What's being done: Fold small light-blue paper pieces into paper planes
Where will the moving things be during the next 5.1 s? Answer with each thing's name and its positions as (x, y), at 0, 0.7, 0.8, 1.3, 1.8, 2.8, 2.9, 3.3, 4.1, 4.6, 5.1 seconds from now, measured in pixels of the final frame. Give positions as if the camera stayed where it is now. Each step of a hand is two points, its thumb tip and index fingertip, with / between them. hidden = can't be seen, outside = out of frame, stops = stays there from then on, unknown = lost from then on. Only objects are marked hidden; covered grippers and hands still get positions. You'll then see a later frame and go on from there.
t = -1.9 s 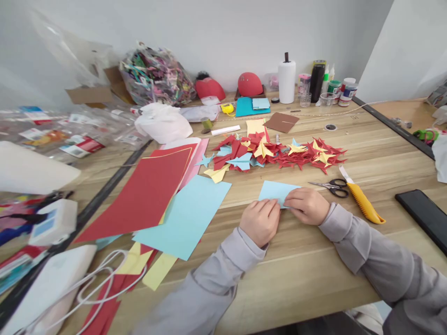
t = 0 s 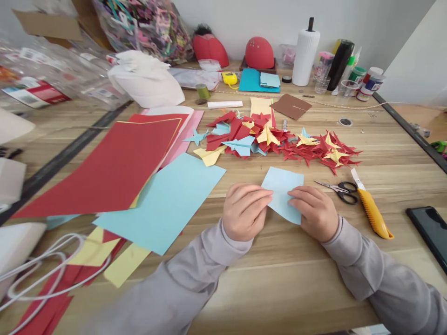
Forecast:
small light-blue paper piece: (284, 193) (284, 196) (286, 192) (289, 192) (286, 193) (282, 198) (285, 198) (288, 202) stops
left hand: (263, 202)/(274, 202) (257, 192)/(268, 198) (252, 188)/(266, 190) (265, 206)/(277, 198) (284, 236)/(292, 234) (270, 216)/(277, 210) (270, 217)/(276, 209) (288, 235)/(286, 213) (292, 240)/(284, 212) stops
right hand: (299, 205)/(286, 207) (304, 199)/(297, 200) (304, 198)/(297, 200) (293, 211)/(288, 212) (292, 214)/(290, 219) (295, 216)/(297, 223) (296, 212)/(300, 222) (295, 203)/(299, 206) (297, 203)/(292, 201) stops

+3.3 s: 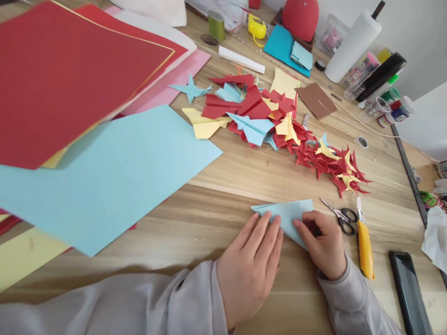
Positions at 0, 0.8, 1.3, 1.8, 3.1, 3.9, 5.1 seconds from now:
right hand: (296, 222)/(299, 226) (297, 223)/(292, 217) (298, 224)/(292, 217) (297, 223)/(292, 217) (298, 223)/(292, 217) (298, 223)/(292, 218) (302, 221)/(295, 216)

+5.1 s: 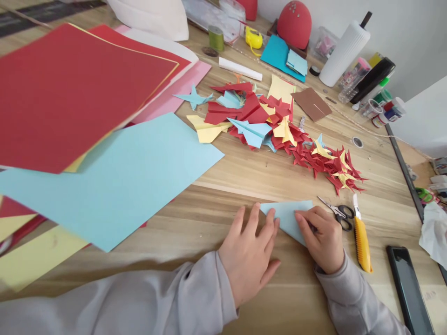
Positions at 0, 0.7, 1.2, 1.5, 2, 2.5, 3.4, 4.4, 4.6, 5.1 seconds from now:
small light-blue paper piece: (289, 217) (285, 216) (286, 219) (283, 217) (281, 217) (282, 217) (283, 219) (283, 221) (282, 219) (280, 217)
left hand: (283, 259)/(280, 222) (282, 260)/(277, 218) (278, 232)/(272, 197) (271, 225)/(271, 196) (267, 224)/(271, 197) (261, 242)/(275, 213) (260, 269)/(280, 227) (268, 234)/(275, 213) (271, 221)/(271, 202) (270, 208)/(273, 195)
right hand: (300, 217)/(294, 213) (293, 223)/(288, 213) (286, 228)/(287, 220) (286, 229)/(287, 219) (285, 229)/(288, 221) (291, 226)/(288, 221) (291, 226)/(288, 220) (291, 226)/(288, 220) (286, 229)/(288, 220) (276, 236)/(285, 213)

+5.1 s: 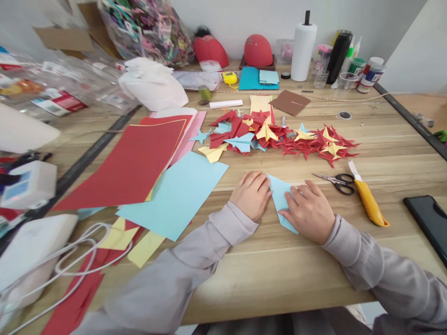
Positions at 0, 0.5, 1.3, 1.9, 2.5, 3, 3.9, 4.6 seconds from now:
small light-blue paper piece: (281, 197) (277, 193) (277, 194) (281, 211) (279, 189) (285, 201) (286, 170) (275, 177)
left hand: (271, 193)/(272, 183) (272, 199)/(274, 190) (269, 187)/(272, 177) (264, 184)/(272, 175) (263, 184)/(272, 177) (261, 185)/(272, 176) (260, 187)/(262, 184) (283, 216)/(288, 202)
right hand: (280, 212)/(285, 194) (265, 225)/(274, 200) (266, 231)/(270, 195) (262, 197)/(269, 180) (265, 209)/(273, 207) (264, 236)/(275, 241) (290, 187)/(302, 192) (290, 192)/(290, 187)

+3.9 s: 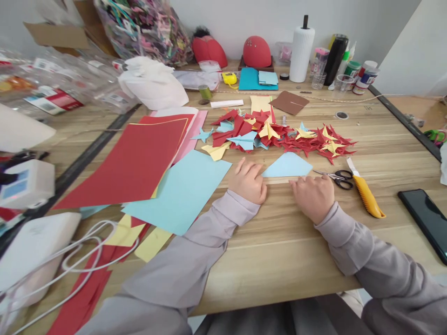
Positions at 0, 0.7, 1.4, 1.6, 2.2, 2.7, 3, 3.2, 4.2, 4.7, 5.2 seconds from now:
small light-blue paper piece: (288, 167) (277, 173) (278, 175) (278, 174) (276, 169) (278, 176) (278, 176) (278, 177) (277, 171) (278, 171) (286, 173)
left hand: (263, 184)/(265, 181) (286, 210)/(290, 197) (287, 213)/(290, 199) (288, 212)/(290, 198) (296, 194)/(294, 180) (303, 216)/(294, 211) (307, 228)/(296, 226) (300, 216)/(289, 222) (284, 197)/(289, 186) (285, 196)/(287, 187) (278, 194)/(289, 191)
right hand: (292, 183)/(303, 188) (292, 188)/(291, 184) (294, 172)/(291, 167) (294, 173)/(291, 165) (294, 172)/(290, 165) (296, 172)/(291, 165) (296, 172)/(290, 165) (295, 171)/(290, 165) (291, 189)/(290, 189) (287, 212)/(290, 215) (299, 177)/(293, 171)

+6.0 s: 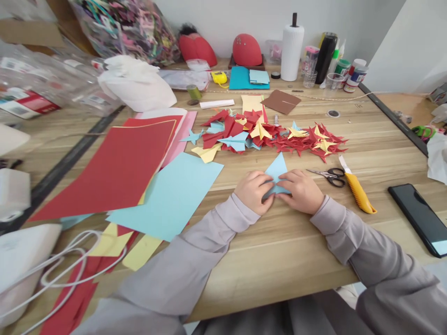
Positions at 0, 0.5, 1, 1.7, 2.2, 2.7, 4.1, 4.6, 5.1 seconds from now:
left hand: (274, 194)/(276, 187) (271, 197)/(270, 191) (265, 187)/(271, 182) (264, 182)/(264, 166) (290, 212)/(280, 186) (290, 212)/(287, 185) (292, 213)/(288, 185) stops
right hand: (277, 195)/(276, 186) (278, 199)/(277, 187) (278, 189)/(277, 179) (283, 181)/(283, 171) (285, 179)/(283, 168) (294, 173)/(281, 174) (290, 173)/(281, 168) (288, 174)/(282, 174) (286, 177)/(283, 173)

